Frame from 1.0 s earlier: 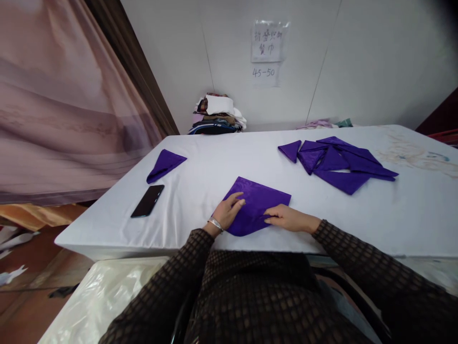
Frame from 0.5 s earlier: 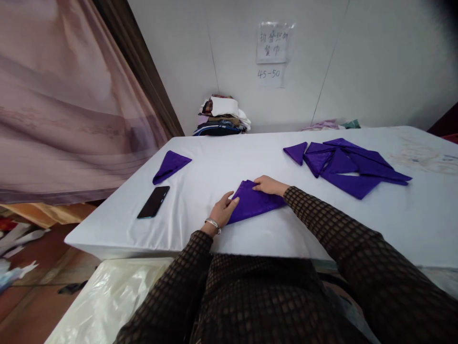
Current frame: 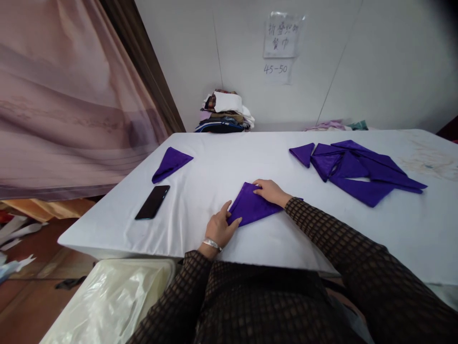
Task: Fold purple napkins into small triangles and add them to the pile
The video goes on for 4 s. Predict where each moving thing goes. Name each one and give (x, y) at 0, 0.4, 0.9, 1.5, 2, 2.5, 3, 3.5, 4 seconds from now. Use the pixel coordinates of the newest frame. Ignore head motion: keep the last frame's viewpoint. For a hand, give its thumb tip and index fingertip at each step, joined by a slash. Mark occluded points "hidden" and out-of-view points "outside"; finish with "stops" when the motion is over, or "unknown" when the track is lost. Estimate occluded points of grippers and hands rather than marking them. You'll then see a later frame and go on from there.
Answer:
purple cloth napkin: (253, 205) (251, 205) (250, 205) (250, 205) (253, 203) (256, 199) stops
left hand: (238, 219)/(231, 202) (232, 217)/(229, 205) (230, 219)/(228, 206) (238, 211)/(237, 201) (258, 210)/(249, 194) stops
right hand: (254, 191)/(251, 187) (250, 191)/(247, 184) (248, 190)/(247, 183) (248, 190)/(249, 183) (248, 189)/(245, 181) (278, 187)/(280, 177) (289, 196)/(287, 193) (289, 194)/(292, 198) (292, 193)/(294, 195)

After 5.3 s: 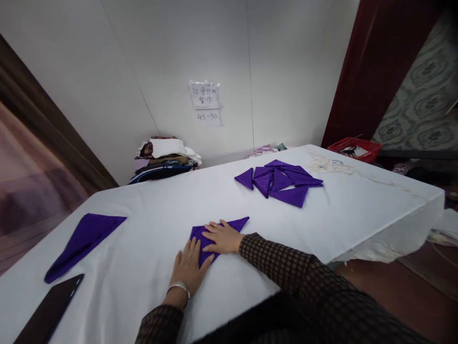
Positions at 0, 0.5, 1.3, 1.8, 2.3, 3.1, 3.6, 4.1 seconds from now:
purple cloth napkin: (208, 245) (202, 253) (209, 245) (210, 244) (212, 244) (211, 243) (212, 243) (209, 246)
left hand: (208, 257)/(199, 241) (162, 299)/(156, 285) (180, 290)/(178, 283) (182, 287)/(182, 284) (178, 286)/(182, 287) (207, 264)/(202, 250) (207, 264)/(202, 249) (187, 287)/(183, 275)
right hand: (202, 252)/(201, 234) (204, 252)/(202, 236) (214, 241)/(213, 227) (213, 241)/(212, 227) (214, 242)/(211, 227) (213, 245)/(209, 228) (206, 244)/(202, 230) (206, 244)/(203, 230)

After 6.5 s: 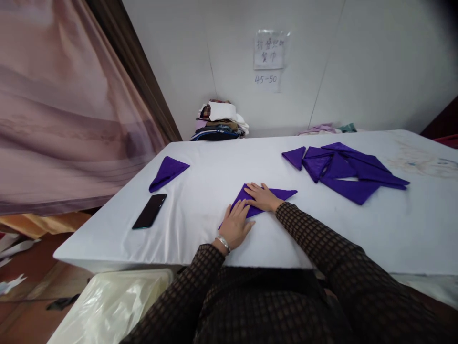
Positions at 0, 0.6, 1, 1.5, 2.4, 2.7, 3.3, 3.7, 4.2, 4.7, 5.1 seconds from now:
purple cloth napkin: (250, 203) (253, 201) (255, 200) (257, 217) (264, 217) (266, 219) (267, 217) (268, 215) (268, 214) stops
left hand: (249, 222)/(249, 208) (238, 220)/(246, 207) (239, 220)/(246, 207) (255, 215)/(252, 221) (253, 217)/(250, 222) (249, 211)/(249, 209) stops
right hand: (245, 201)/(243, 190) (244, 204)/(242, 190) (253, 223)/(241, 204) (261, 231)/(247, 211) (266, 202)/(266, 203) (278, 209)/(278, 204) (285, 205)/(286, 193) (284, 201)/(285, 189) (284, 195)/(283, 187) (283, 190)/(282, 184) (279, 188)/(277, 183)

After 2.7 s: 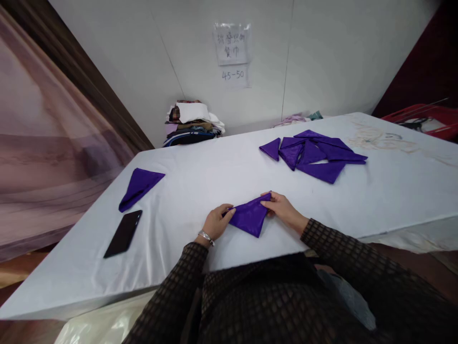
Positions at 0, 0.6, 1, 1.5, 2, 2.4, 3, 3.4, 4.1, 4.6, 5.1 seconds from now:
purple cloth napkin: (251, 215) (253, 213) (253, 211) (253, 209) (254, 207) (253, 206) (253, 206) (253, 206) (254, 207) (253, 210) (251, 210)
left hand: (234, 210)/(234, 208) (234, 211)/(234, 206) (233, 211)/(233, 205) (234, 212)/(234, 206) (233, 211)/(233, 205) (233, 212)/(233, 205) (227, 214)/(226, 208) (219, 219)/(220, 212) (265, 212)/(258, 198) (266, 213)/(259, 198) (228, 219)/(229, 213)
right hand: (261, 203)/(261, 198) (267, 197)/(267, 186) (267, 194)/(266, 182) (265, 188)/(264, 180) (264, 184)/(262, 178) (260, 182)/(258, 177) (259, 184)/(256, 180) (260, 184)/(258, 176) (259, 183)/(260, 174) (252, 188)/(251, 177) (244, 205)/(244, 192)

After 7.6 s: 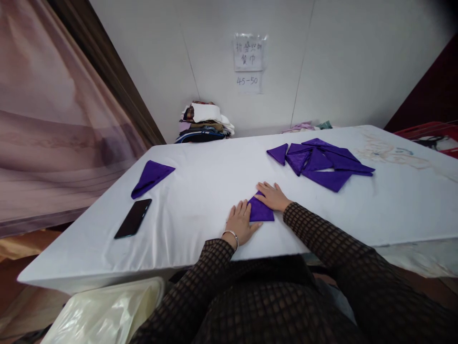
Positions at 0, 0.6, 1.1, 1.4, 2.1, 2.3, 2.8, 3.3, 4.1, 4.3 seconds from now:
purple cloth napkin: (258, 208) (257, 206) (257, 207) (257, 206) (263, 194) (279, 183) (271, 191) (256, 203) stops
right hand: (256, 195)/(255, 187) (251, 194)/(253, 183) (253, 194)/(253, 185) (253, 191)/(255, 180) (261, 195)/(265, 185) (274, 181)/(283, 176) (266, 193)/(275, 185) (256, 207)/(259, 193) (269, 208)/(269, 192) (269, 208)/(269, 193)

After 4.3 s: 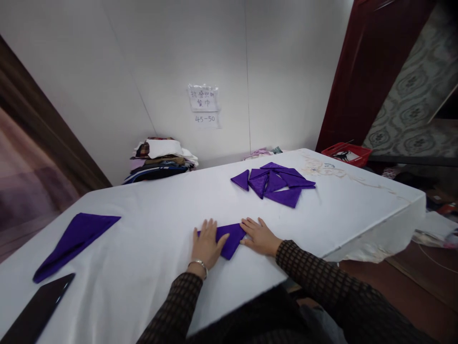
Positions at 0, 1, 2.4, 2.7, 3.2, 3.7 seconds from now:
left hand: (226, 234)/(217, 222) (227, 240)/(218, 227) (222, 240)/(213, 230) (210, 236)/(201, 229) (232, 252)/(225, 235) (232, 251)/(226, 235)
right hand: (240, 242)/(239, 224) (242, 242)/(239, 224) (245, 244)/(241, 229) (244, 243)/(240, 228) (246, 244)/(241, 229) (235, 252)/(231, 235)

